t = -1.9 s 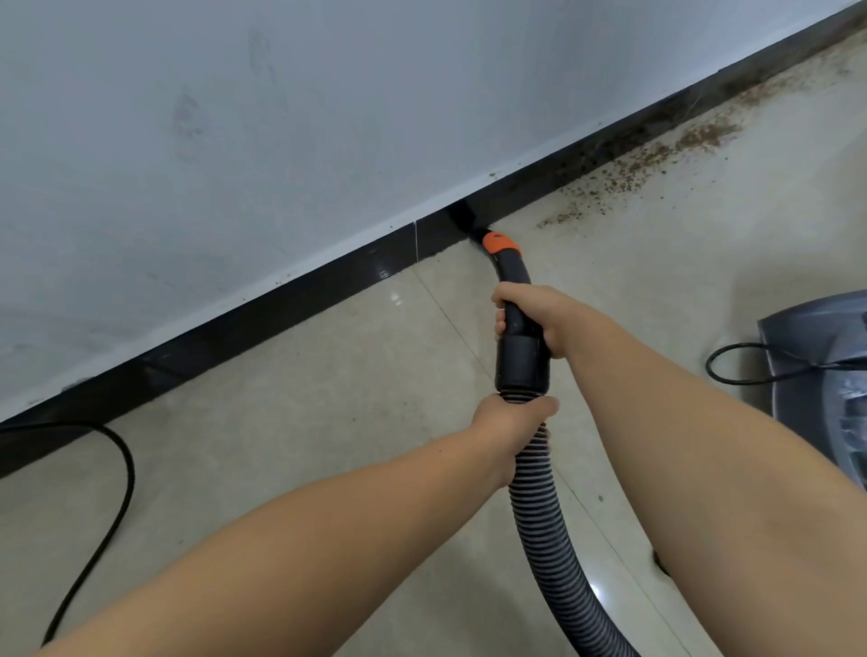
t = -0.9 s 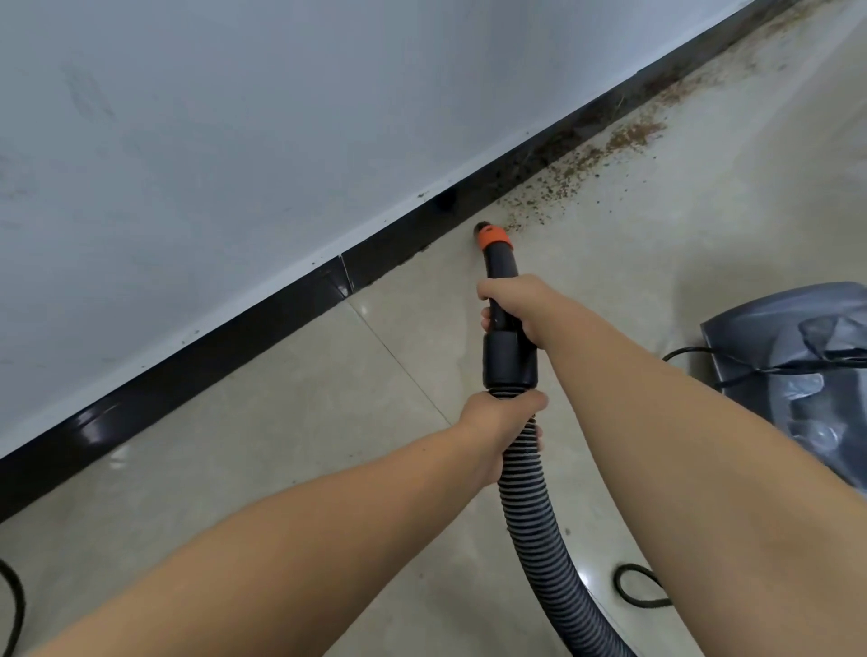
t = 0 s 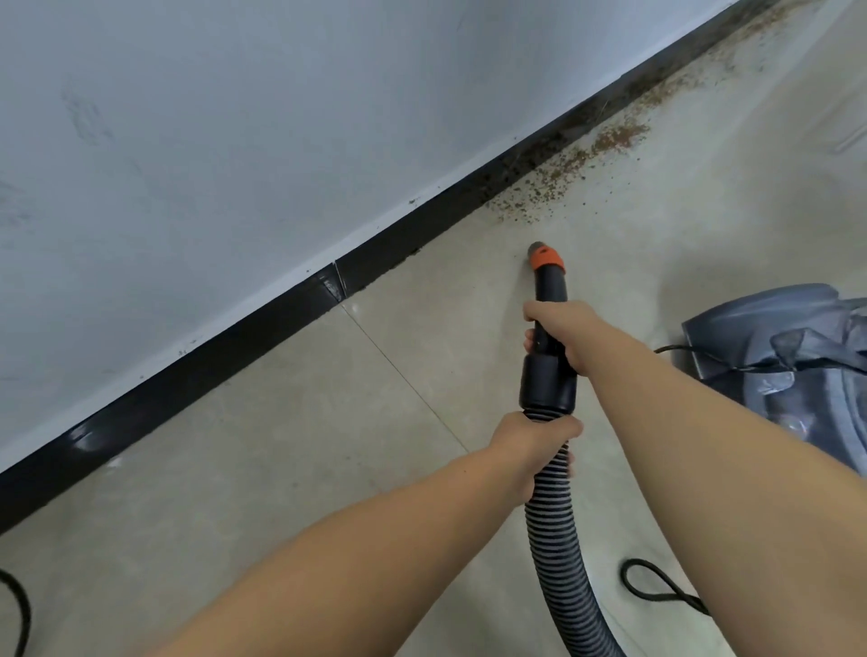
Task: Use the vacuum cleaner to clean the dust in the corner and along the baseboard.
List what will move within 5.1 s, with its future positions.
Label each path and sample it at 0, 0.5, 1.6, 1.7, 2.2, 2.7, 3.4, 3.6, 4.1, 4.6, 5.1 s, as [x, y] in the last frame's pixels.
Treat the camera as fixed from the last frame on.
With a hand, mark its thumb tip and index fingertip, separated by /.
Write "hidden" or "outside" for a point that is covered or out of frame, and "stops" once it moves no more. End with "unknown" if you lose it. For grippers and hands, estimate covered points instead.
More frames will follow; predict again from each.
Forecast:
black vacuum hose with orange-collared nozzle: [549, 382] [581, 412] hidden hidden hidden hidden hidden hidden hidden hidden outside
left hand: [578, 429]/[567, 433] [610, 466]/[594, 465] unknown
right hand: [523, 321]/[533, 319] [560, 345]/[571, 346] unknown

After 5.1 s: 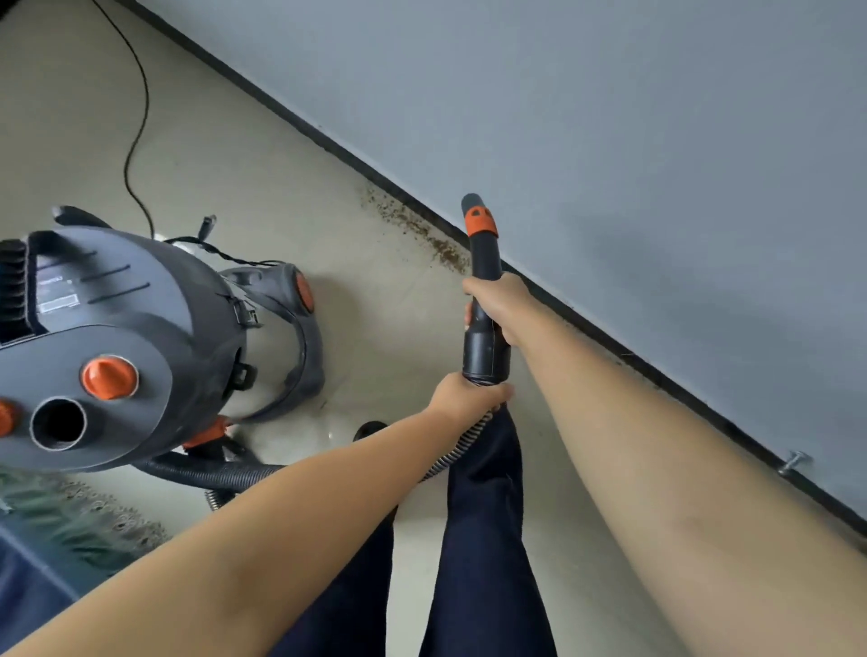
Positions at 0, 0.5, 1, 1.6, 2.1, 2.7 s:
black vacuum hose with orange-collared nozzle: [486, 354] [454, 310] [423, 294] [404, 284] [388, 258] [415, 276]
left hand: [511, 395]/[498, 392] [472, 327]/[462, 329] [442, 306]/[436, 309] [418, 289]/[416, 301] [403, 266]/[399, 271] [431, 291]/[426, 293]
right hand: [463, 296]/[471, 295] [433, 275]/[437, 274] [402, 273]/[404, 271] [382, 263]/[385, 262] [366, 238]/[370, 235] [398, 253]/[403, 250]

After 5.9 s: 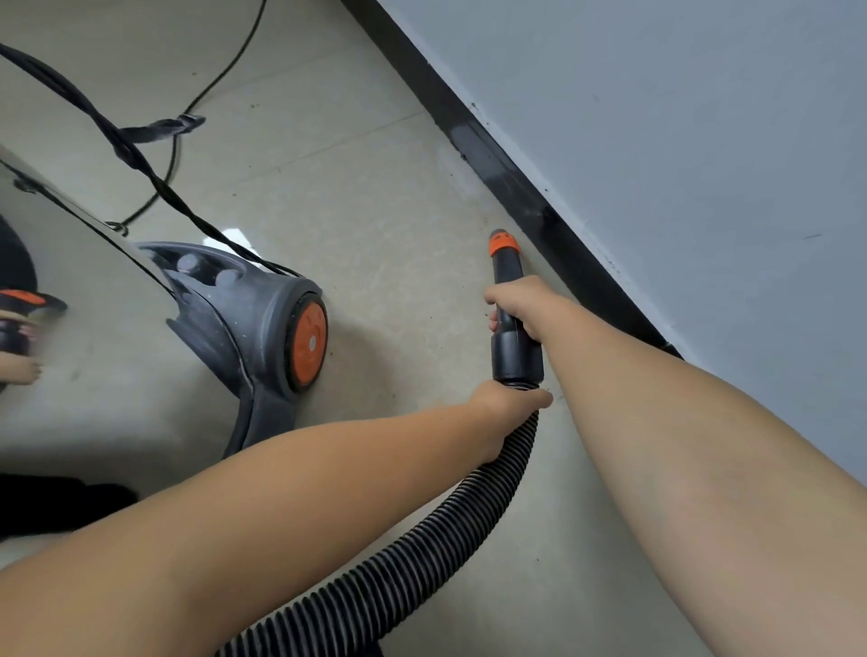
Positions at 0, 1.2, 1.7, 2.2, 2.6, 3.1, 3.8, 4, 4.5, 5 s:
black vacuum hose with orange-collared nozzle: [516, 356] [511, 544] [549, 611] outside [559, 635] [571, 650] [614, 582] [599, 546] [640, 633] [622, 592]
right hand: [488, 304]/[494, 303] [495, 471]/[502, 467] [537, 509]/[546, 502] [558, 554]/[565, 549] [546, 534]/[555, 525] [571, 544]/[577, 539] [603, 493]/[612, 492] [588, 462]/[596, 462] [615, 527]/[622, 526] [600, 499]/[608, 496]

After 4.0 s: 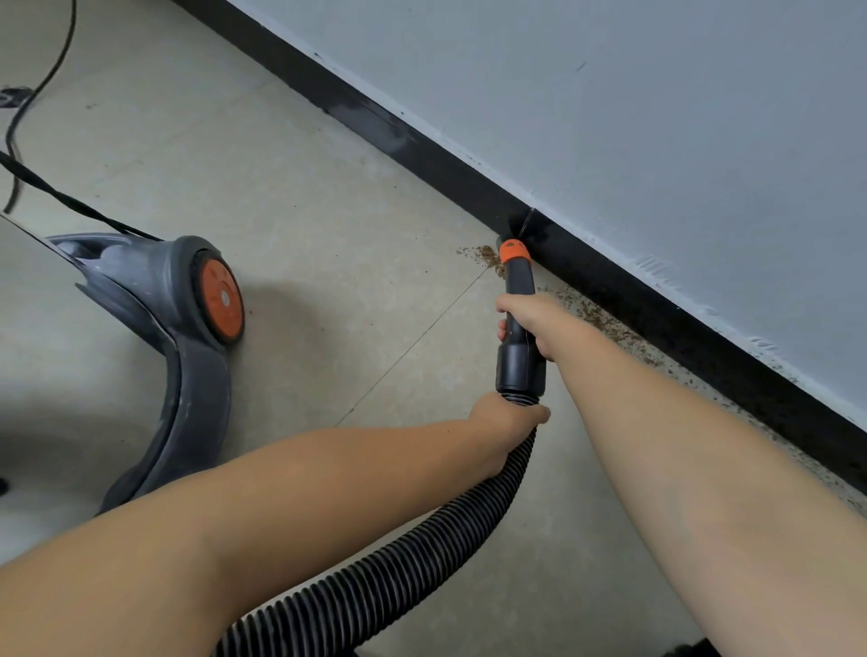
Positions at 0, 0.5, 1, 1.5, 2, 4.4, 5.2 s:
black vacuum hose with orange-collared nozzle: [520, 370] [564, 415] [543, 392] [533, 381] [520, 377] [581, 550] [594, 522]
left hand: [548, 414]/[534, 413] [604, 471]/[582, 465] [574, 445]/[558, 442] [562, 431]/[549, 428] [551, 427]/[539, 423] [614, 624]/[598, 626] [615, 598]/[604, 589]
right hand: [497, 315]/[503, 313] [528, 353]/[534, 351] [512, 336]/[518, 333] [501, 325]/[507, 323] [486, 322]/[492, 320] [564, 456]/[569, 452] [590, 432]/[594, 432]

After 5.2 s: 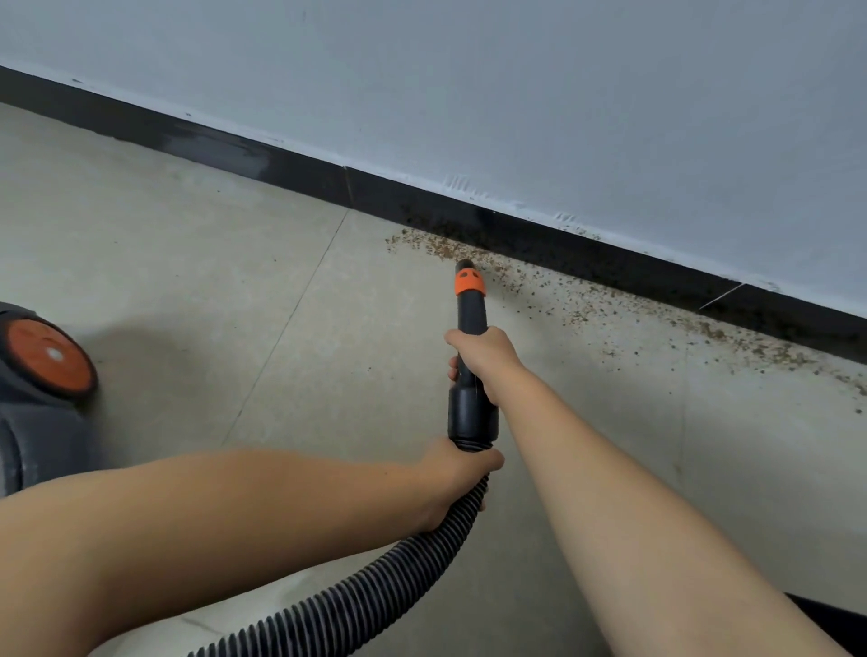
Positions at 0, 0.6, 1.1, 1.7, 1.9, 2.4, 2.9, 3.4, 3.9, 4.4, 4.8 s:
black vacuum hose with orange-collared nozzle: [473, 413] [411, 363] [471, 385] [429, 368] [451, 373] [470, 370] [440, 353] [461, 365] [431, 374] [503, 448] [506, 431]
left hand: [501, 464]/[491, 461] [447, 400]/[439, 403] [493, 432]/[482, 432] [458, 409]/[451, 410] [477, 418]/[468, 418] [497, 414]/[485, 416] [471, 390]/[461, 394] [490, 403]/[480, 406] [465, 401]/[455, 411] [532, 504]/[520, 498] [541, 486]/[527, 482]
right hand: [450, 342]/[456, 341] [372, 307]/[383, 306] [454, 322]/[461, 323] [401, 306]/[410, 307] [429, 312]/[436, 312] [445, 310]/[452, 310] [408, 297]/[416, 294] [428, 307]/[435, 304] [390, 318]/[399, 315] [480, 372]/[487, 370] [480, 360]/[486, 358]

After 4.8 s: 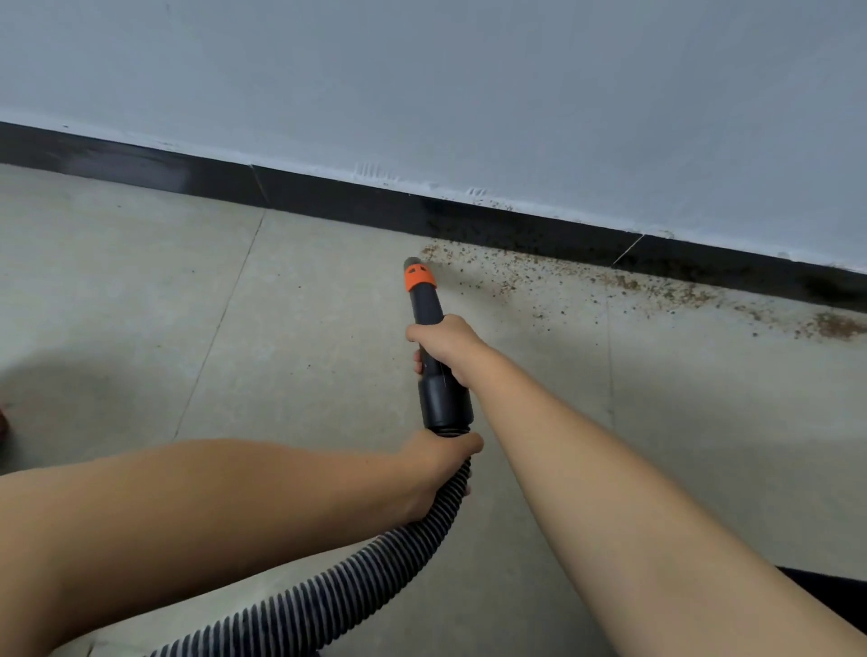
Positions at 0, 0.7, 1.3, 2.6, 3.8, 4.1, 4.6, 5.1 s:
black vacuum hose with orange-collared nozzle: [444, 402] [460, 447] [498, 492] [519, 460] [520, 423] [534, 410] [503, 404] [507, 396]
left hand: [481, 447]/[468, 446] [497, 495]/[485, 490] [538, 546]/[520, 537] [546, 513]/[536, 508] [548, 474]/[535, 466] [562, 457]/[548, 452] [536, 449]/[525, 446] [539, 438]/[527, 436]
right hand: [411, 340]/[418, 337] [419, 381]/[426, 377] [463, 419]/[471, 412] [493, 388]/[500, 385] [499, 355]/[508, 355] [516, 344]/[524, 345] [472, 340]/[479, 339] [481, 333]/[486, 332]

